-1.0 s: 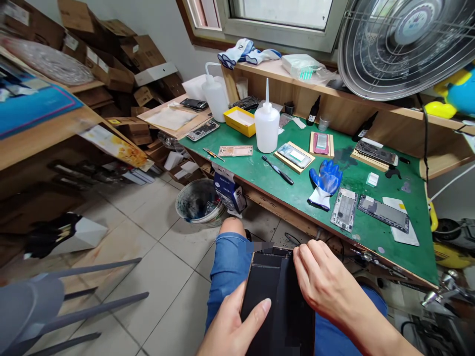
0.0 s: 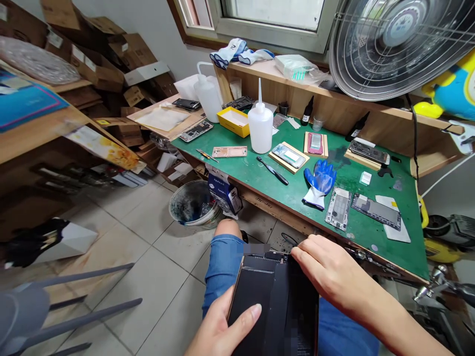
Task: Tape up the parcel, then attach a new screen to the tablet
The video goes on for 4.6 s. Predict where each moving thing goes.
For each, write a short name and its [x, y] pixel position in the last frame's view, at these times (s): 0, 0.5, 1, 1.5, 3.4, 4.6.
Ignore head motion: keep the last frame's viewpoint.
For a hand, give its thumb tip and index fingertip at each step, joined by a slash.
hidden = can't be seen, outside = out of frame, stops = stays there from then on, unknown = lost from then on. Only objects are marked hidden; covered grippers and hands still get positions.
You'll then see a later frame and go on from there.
opened gold tablet without screen: [275, 316] [272, 318] [268, 309] [273, 314] [271, 295] [263, 290]
left hand: [261, 299]/[268, 281] [261, 308]/[265, 283] [249, 295]/[259, 273] [261, 300]/[267, 272] [263, 286]/[268, 264] [257, 273]/[262, 254]
right hand: [300, 258]/[294, 260] [297, 265]/[296, 272] [327, 235]/[322, 231] [301, 258]/[297, 264] [247, 282]/[239, 283] [269, 268]/[267, 278]

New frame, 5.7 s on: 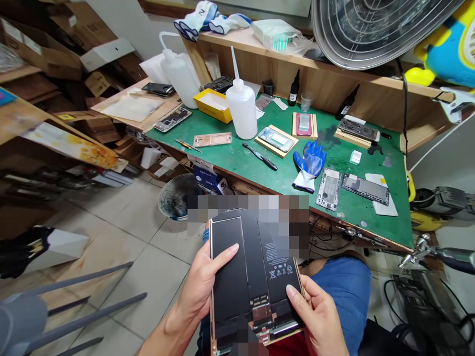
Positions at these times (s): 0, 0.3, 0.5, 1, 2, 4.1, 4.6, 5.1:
opened gold tablet without screen: [255, 274] [254, 271] [255, 261] [256, 256] [259, 253] hidden hidden [265, 241]
left hand: [242, 245]/[237, 228] [231, 235]/[236, 222] [220, 220]/[235, 208] [228, 221]/[233, 206] [230, 216]/[251, 214] unknown
right hand: [289, 288]/[279, 281] [299, 279]/[285, 272] [306, 272]/[288, 268] [305, 269]/[288, 262] [295, 273]/[287, 259] [239, 315]/[228, 321] [238, 302]/[230, 316] [239, 301]/[231, 315]

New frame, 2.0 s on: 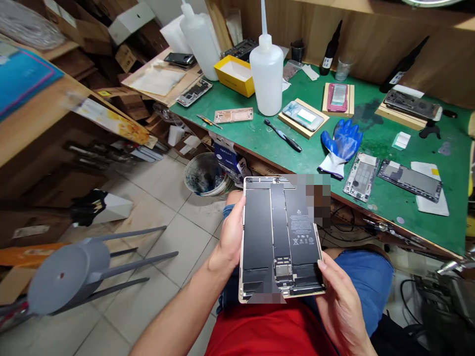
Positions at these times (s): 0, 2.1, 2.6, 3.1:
opened gold tablet without screen: [281, 235] hidden hidden [288, 225]
right hand: [319, 261]/[309, 245] [262, 293]/[251, 296] [260, 280]/[252, 290] [260, 279]/[252, 290]

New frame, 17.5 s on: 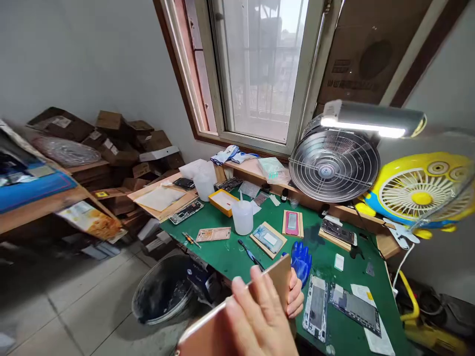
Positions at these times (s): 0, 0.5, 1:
opened gold tablet without screen: [236, 322] [94, 324] outside
right hand: [241, 355]/[242, 295] [345, 229]/[337, 231] unknown

